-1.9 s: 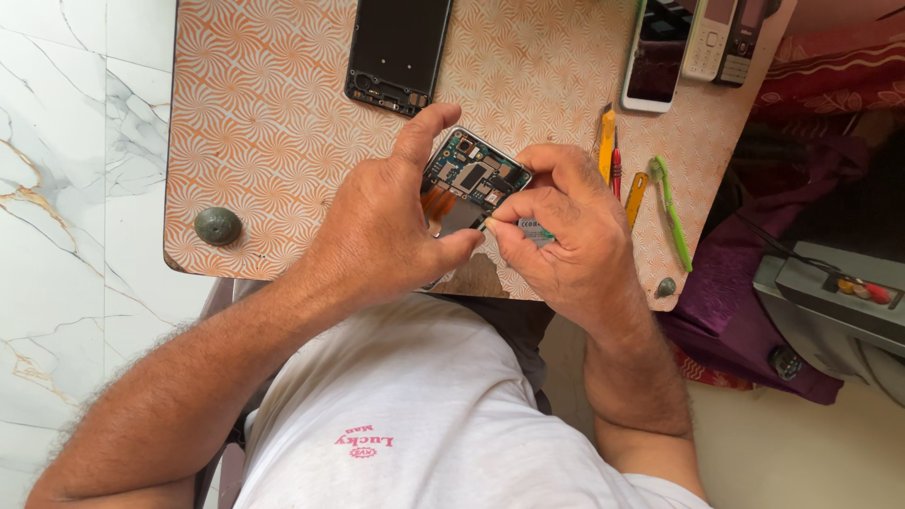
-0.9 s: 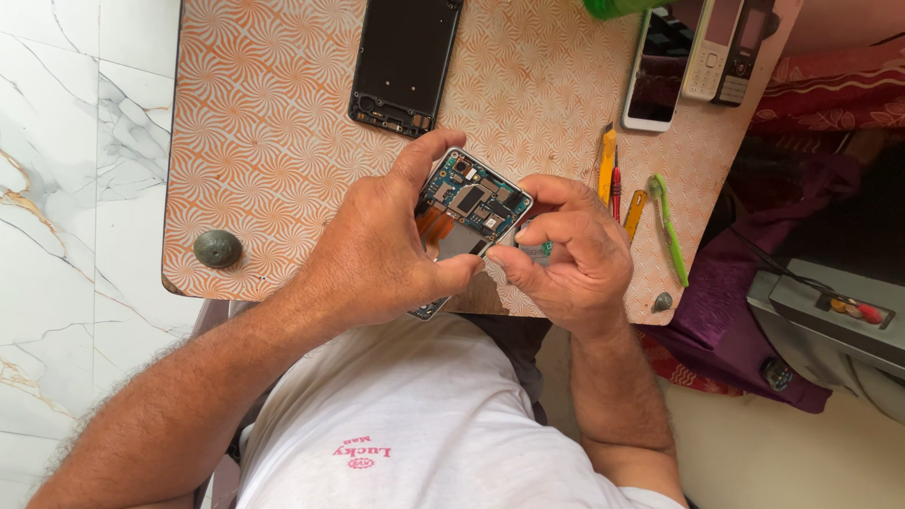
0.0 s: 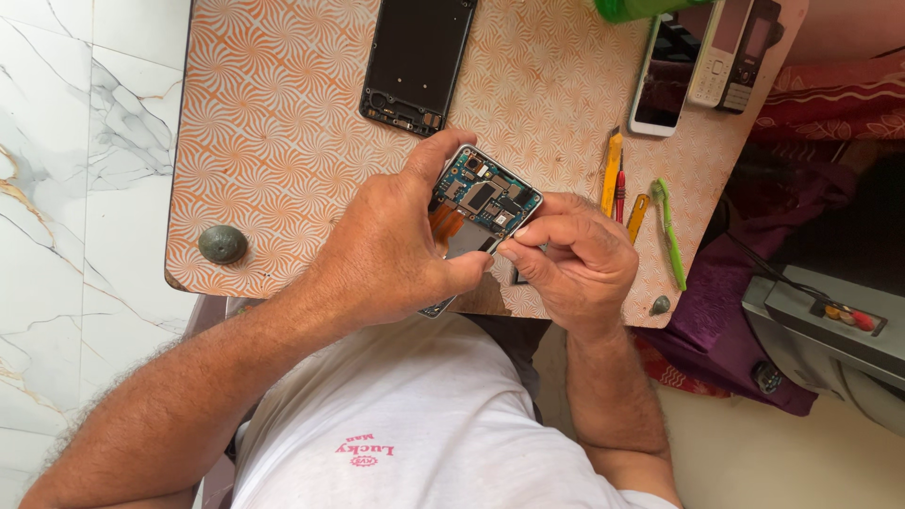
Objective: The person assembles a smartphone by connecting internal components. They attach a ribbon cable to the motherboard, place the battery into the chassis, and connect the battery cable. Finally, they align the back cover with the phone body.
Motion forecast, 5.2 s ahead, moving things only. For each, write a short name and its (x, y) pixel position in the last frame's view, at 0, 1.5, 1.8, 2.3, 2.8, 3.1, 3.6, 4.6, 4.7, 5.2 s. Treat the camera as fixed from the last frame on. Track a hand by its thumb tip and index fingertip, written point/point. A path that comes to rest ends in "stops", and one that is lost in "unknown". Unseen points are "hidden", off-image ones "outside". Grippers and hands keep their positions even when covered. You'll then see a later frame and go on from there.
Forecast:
left hand: (474, 261)/(461, 135) (482, 258)/(461, 138) (484, 259)/(463, 142) (484, 257)/(463, 141) (486, 252)/(460, 140) stops
right hand: (504, 251)/(525, 233) (515, 241)/(537, 224) (514, 240)/(540, 224) (515, 239)/(540, 223) (516, 231)/(543, 218) (515, 231)/(545, 218) stops

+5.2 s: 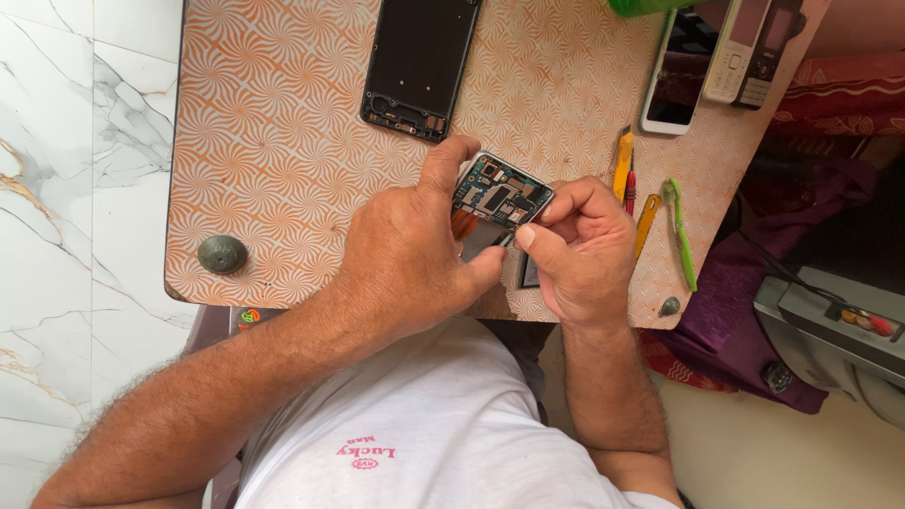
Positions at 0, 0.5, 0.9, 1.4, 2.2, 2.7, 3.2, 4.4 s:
left hand: (491, 253)/(465, 140) (492, 257)/(465, 145) (493, 256)/(466, 142) (491, 254)/(467, 142) (496, 248)/(463, 143) (499, 245)/(460, 146) (496, 245)/(448, 143) (500, 227)/(466, 153)
right hand: (523, 233)/(555, 215) (524, 236)/(556, 215) (523, 235)/(555, 214) (523, 234)/(554, 216) (524, 242)/(546, 219) (519, 243)/(537, 227) (519, 241)/(532, 227) (520, 224)/(537, 209)

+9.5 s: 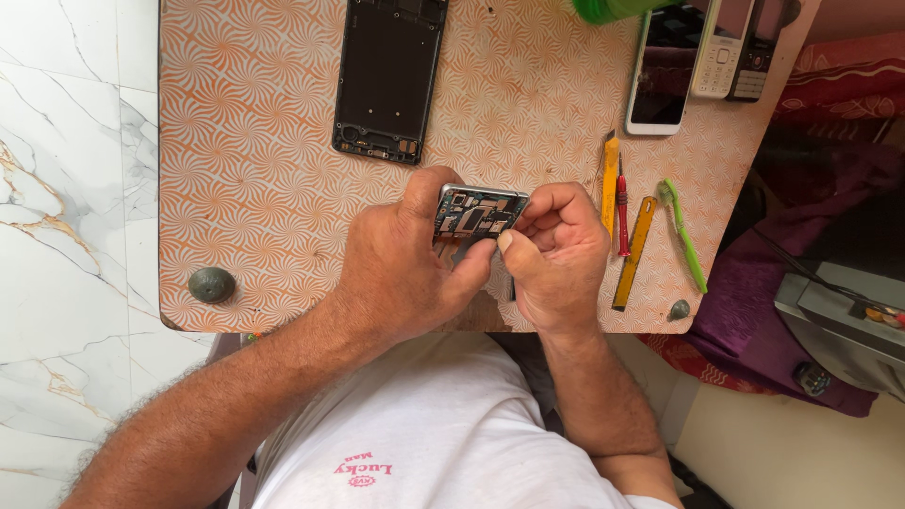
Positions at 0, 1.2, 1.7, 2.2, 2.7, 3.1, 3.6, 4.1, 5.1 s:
right hand: (507, 235)/(532, 209) (516, 243)/(546, 218) (515, 244)/(546, 222) (513, 244)/(543, 219) (512, 246)/(543, 214) (511, 249)/(546, 217) (512, 246)/(547, 214) (517, 246)/(551, 215) (507, 256)/(539, 221)

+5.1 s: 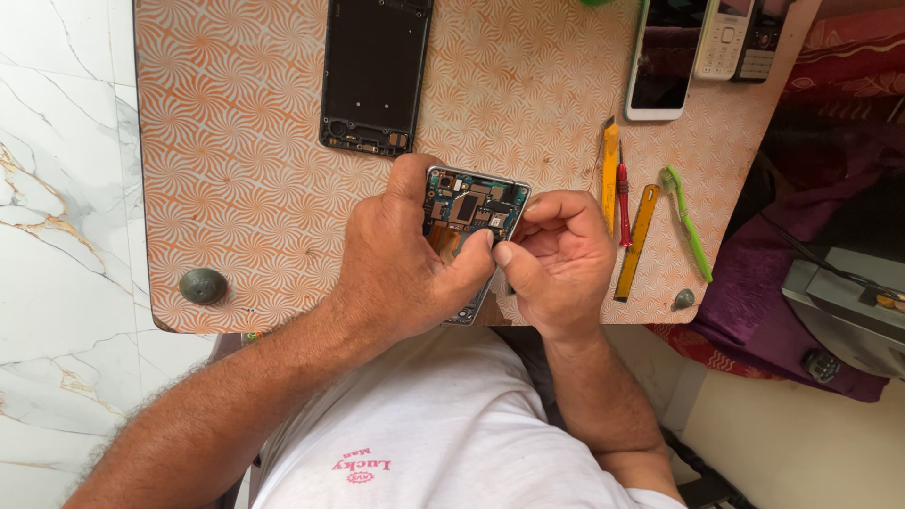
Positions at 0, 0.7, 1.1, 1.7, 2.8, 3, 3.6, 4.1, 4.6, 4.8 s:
open smartphone chassis with exposed motherboard: (465, 225) (463, 224) (464, 224) (468, 222) (464, 248) (458, 249) (451, 246) (453, 242) (460, 245) (462, 244)
left hand: (482, 237)/(441, 181) (481, 232)/(438, 174) (481, 234)/(438, 172) (482, 232)/(449, 188) (480, 251)/(435, 207) (475, 255)/(432, 199) (464, 259)/(453, 231) (459, 251)/(456, 222) (465, 254)/(463, 215) (468, 254)/(466, 215)
right hand: (503, 249)/(536, 213) (491, 252)/(523, 222) (495, 250)/(523, 223) (488, 239)/(511, 224) (493, 278)/(513, 261) (493, 281)/(515, 263) (483, 281)/(505, 270) (476, 273)/(500, 277) (482, 273)/(508, 275) (482, 273)/(507, 274)

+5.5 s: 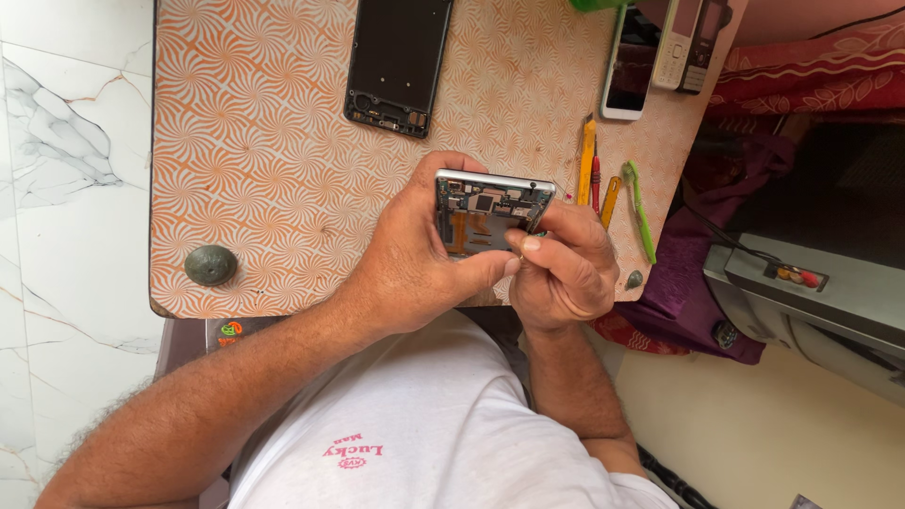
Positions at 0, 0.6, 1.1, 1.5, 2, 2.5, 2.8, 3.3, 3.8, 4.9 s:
open smartphone chassis with exposed motherboard: (488, 216) (489, 216) (486, 215) (481, 207) (473, 208) (470, 210) (469, 210) (470, 210) (472, 209) (486, 199)
left hand: (510, 265)/(488, 177) (514, 266)/(489, 180) (516, 265)/(486, 174) (499, 259)/(510, 254) (505, 257)/(504, 253) (501, 254)/(497, 242) (498, 249)/(487, 250) (498, 254)/(499, 243) (498, 257)/(494, 254) (495, 266)/(490, 255)

